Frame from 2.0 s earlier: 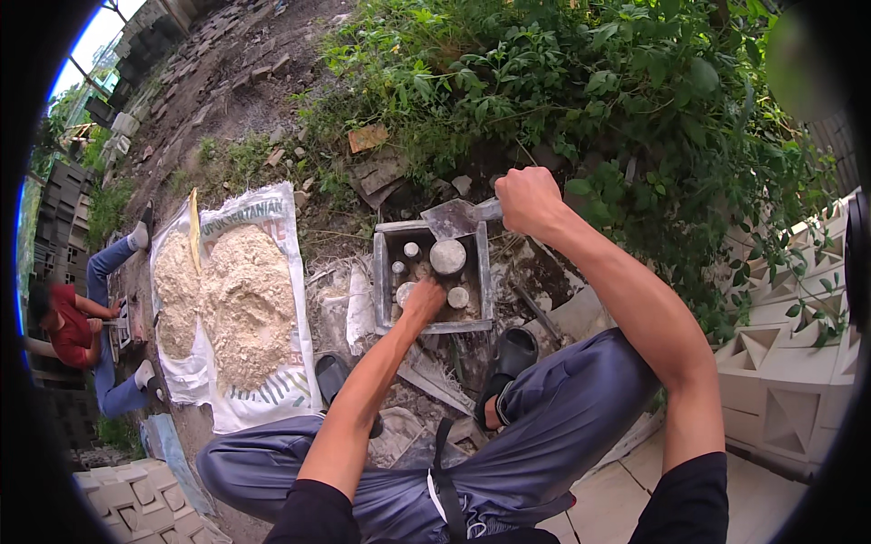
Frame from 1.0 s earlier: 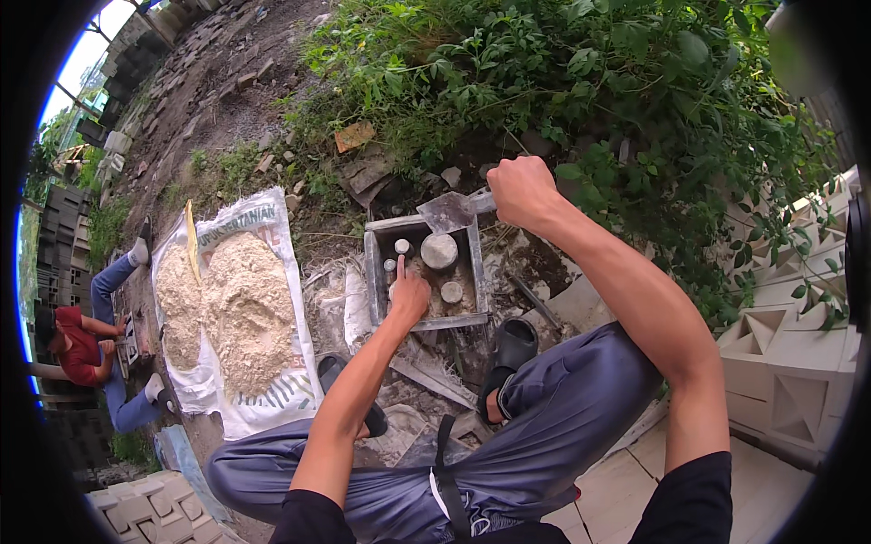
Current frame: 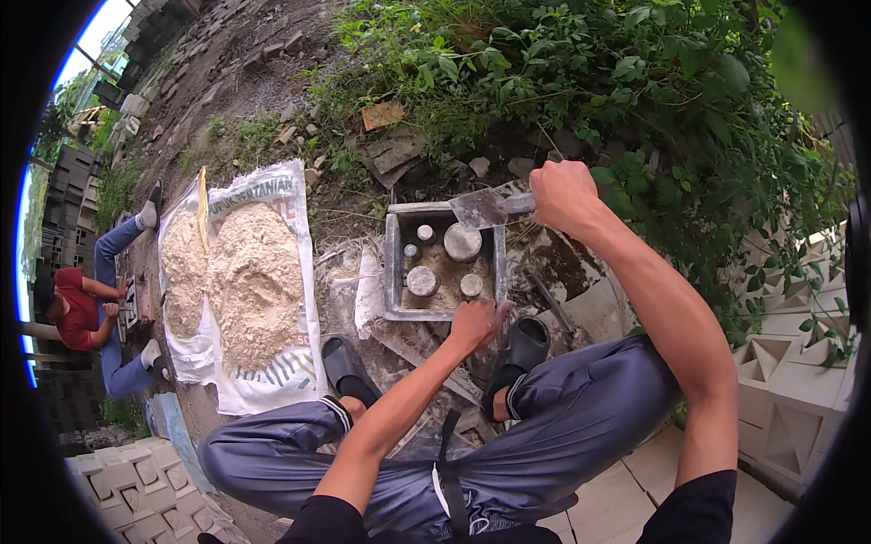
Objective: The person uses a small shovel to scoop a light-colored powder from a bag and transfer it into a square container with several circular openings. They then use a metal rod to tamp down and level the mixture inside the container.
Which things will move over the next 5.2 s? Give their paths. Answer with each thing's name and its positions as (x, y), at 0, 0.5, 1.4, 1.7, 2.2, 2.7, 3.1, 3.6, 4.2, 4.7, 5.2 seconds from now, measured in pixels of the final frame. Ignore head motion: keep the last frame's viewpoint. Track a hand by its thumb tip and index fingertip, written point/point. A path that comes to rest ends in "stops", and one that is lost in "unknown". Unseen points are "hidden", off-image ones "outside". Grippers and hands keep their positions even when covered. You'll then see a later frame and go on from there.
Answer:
small metal shovel: (493, 207) (490, 211) (489, 208) (488, 207) (492, 211) (490, 210) (496, 210) (436, 224) (305, 287) (329, 297) (300, 308)
left hand: (506, 306)/(486, 314) (442, 307)/(421, 320) (427, 304)/(403, 302) (473, 317)/(450, 308) (494, 302)/(470, 314) (509, 306)/(476, 313) (490, 306)/(465, 311) (361, 300)/(366, 293) (252, 291)/(250, 279) (282, 285)/(282, 276) (341, 258)/(340, 245)
right hand: (550, 203)/(549, 198) (550, 202)/(548, 197) (547, 199)/(544, 194) (544, 203)/(547, 193) (548, 202)/(547, 197) (550, 204)/(549, 197) (556, 207)/(557, 196) (507, 229)/(511, 209) (330, 302)/(351, 304) (344, 310)/(351, 299) (481, 247)/(482, 244)

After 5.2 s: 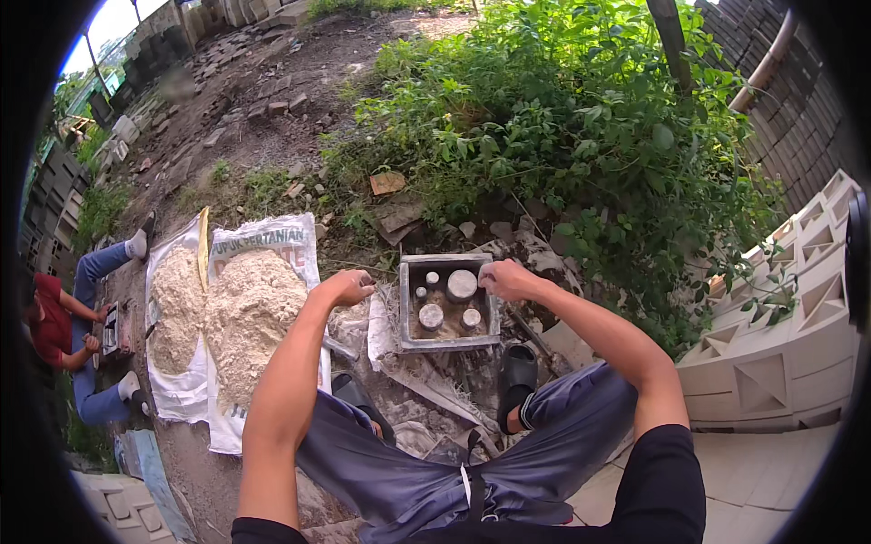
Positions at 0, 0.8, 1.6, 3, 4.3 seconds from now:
metal tamping rod: (528, 333) (525, 319) (554, 275) (510, 294) (510, 300)
left hand: (374, 291)/(368, 282) (417, 318)/(412, 306) (442, 278)/(435, 271) (448, 351)/(402, 300) (448, 346)/(400, 296)
right hand: (486, 283)/(485, 282) (519, 329)/(523, 320) (550, 236)/(541, 236) (506, 273)/(499, 278) (504, 287)/(496, 288)

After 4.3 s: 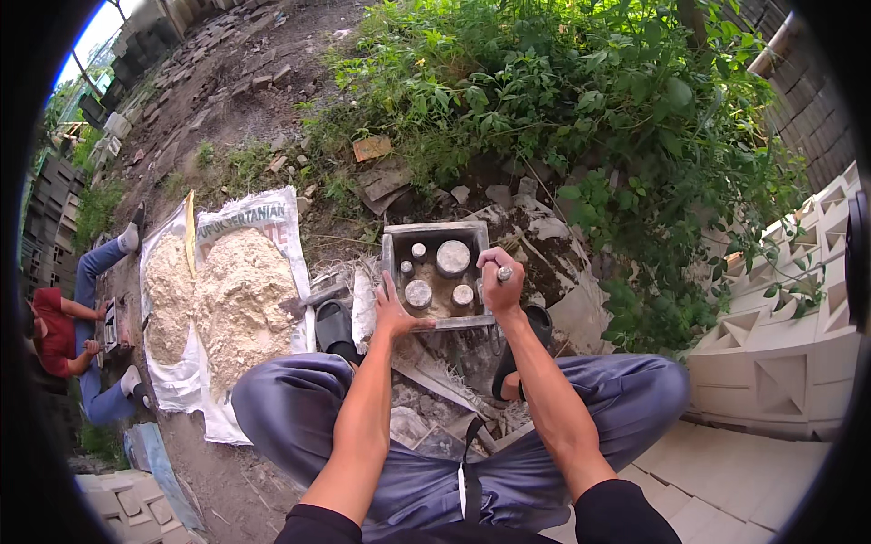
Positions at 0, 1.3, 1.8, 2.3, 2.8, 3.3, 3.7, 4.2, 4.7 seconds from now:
metal tamping rod: (497, 277) (502, 284) (497, 279) (493, 280) (503, 278) (500, 268) (487, 280) (502, 275) (514, 268)
right hand: (490, 262)/(481, 263) (511, 259)/(503, 264) (496, 262)/(487, 267) (492, 261)/(482, 266) (498, 263)/(489, 266) (498, 246)/(489, 250) (482, 262)/(474, 267) (504, 251)/(494, 257) (520, 239)/(508, 242)

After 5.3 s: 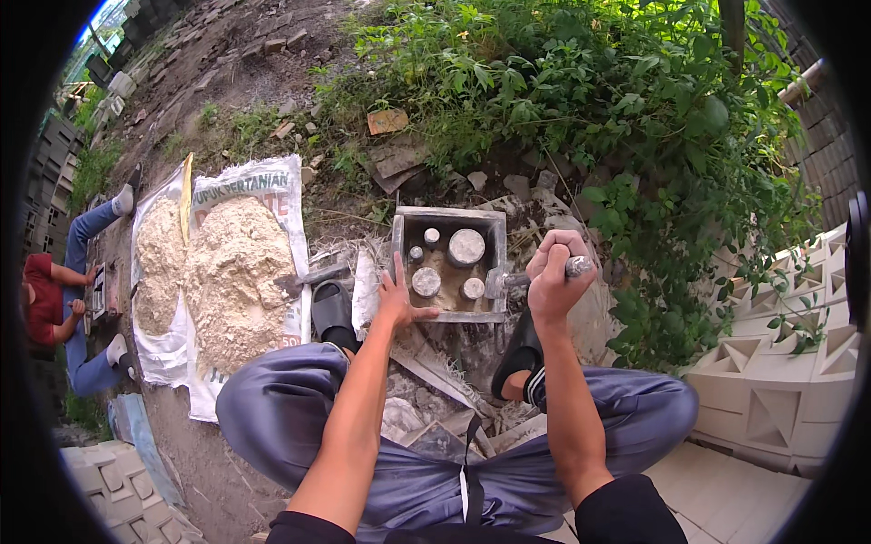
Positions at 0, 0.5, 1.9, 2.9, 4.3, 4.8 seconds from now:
metal tamping rod: (533, 277) (498, 276) (521, 283) (527, 285) (504, 296) (493, 296)
right hand: (556, 244)/(544, 249) (495, 259)/(489, 264) (530, 261)/(520, 266) (537, 257)/(530, 263) (508, 256)/(509, 291) (510, 251)/(508, 287)

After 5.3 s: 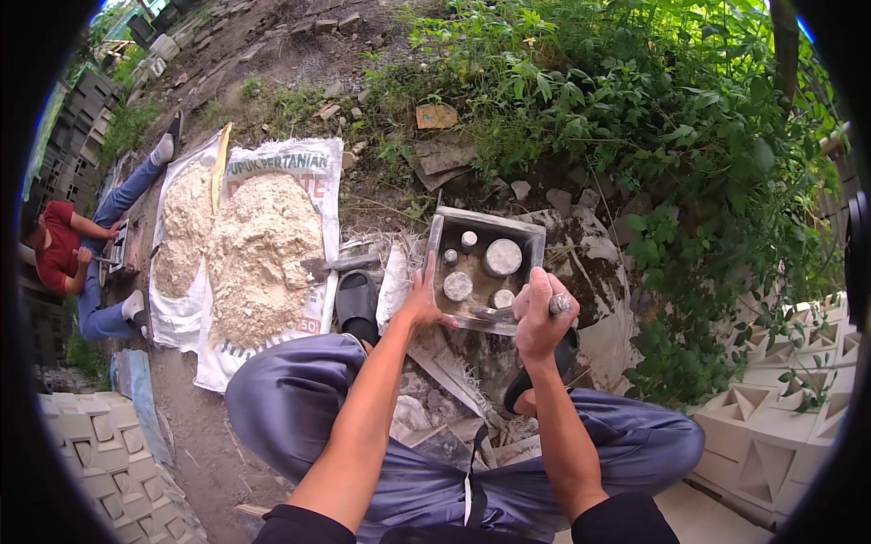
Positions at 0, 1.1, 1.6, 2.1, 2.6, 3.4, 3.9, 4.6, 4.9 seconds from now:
metal tamping rod: (524, 310) (490, 297) (474, 300) (472, 308) (456, 301) (491, 321) (521, 312) (517, 313) (546, 313)
left hand: (455, 328)/(427, 253) (458, 327)/(432, 253) (411, 295)/(409, 294) (422, 281)/(428, 286) (419, 278)/(426, 281) (420, 279)/(424, 277) (421, 279)/(420, 276) (426, 270)/(428, 276) (425, 270)/(426, 276)
right hand: (536, 272)/(531, 308) (496, 264)/(494, 289) (494, 241)/(494, 276) (499, 268)/(503, 313) (464, 258)/(462, 299) (508, 293)/(499, 327) (554, 269)/(549, 308) (546, 284)/(545, 314) (575, 283)/(576, 316)

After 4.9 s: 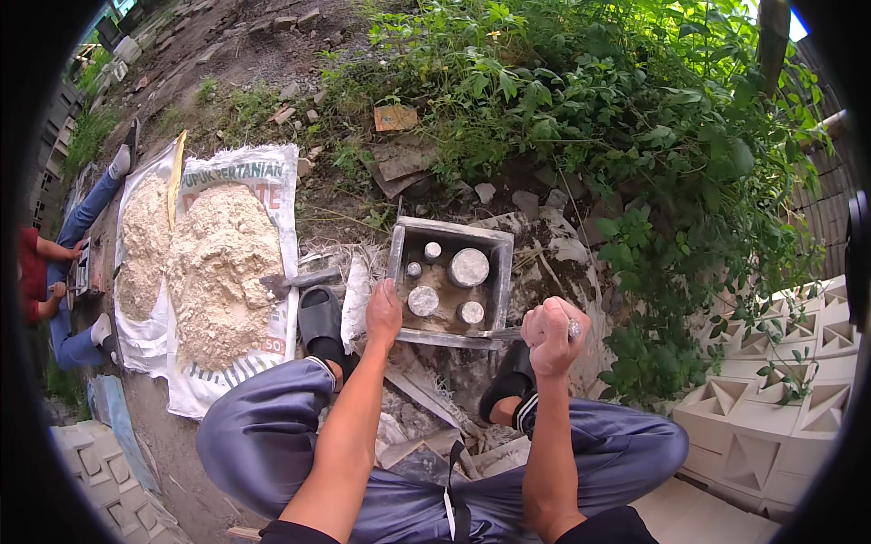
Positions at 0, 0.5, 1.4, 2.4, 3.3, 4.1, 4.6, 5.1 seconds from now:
metal tamping rod: (521, 333) (494, 332) (482, 330) (505, 323) (523, 332) (487, 327) (476, 323) (422, 323)
right hand: (551, 301)/(552, 334) (512, 309)/(507, 335) (486, 303)/(483, 329) (515, 288)/(511, 320) (548, 307)/(543, 339) (509, 294)/(501, 326) (489, 291)/(481, 325) (419, 294)/(421, 318)

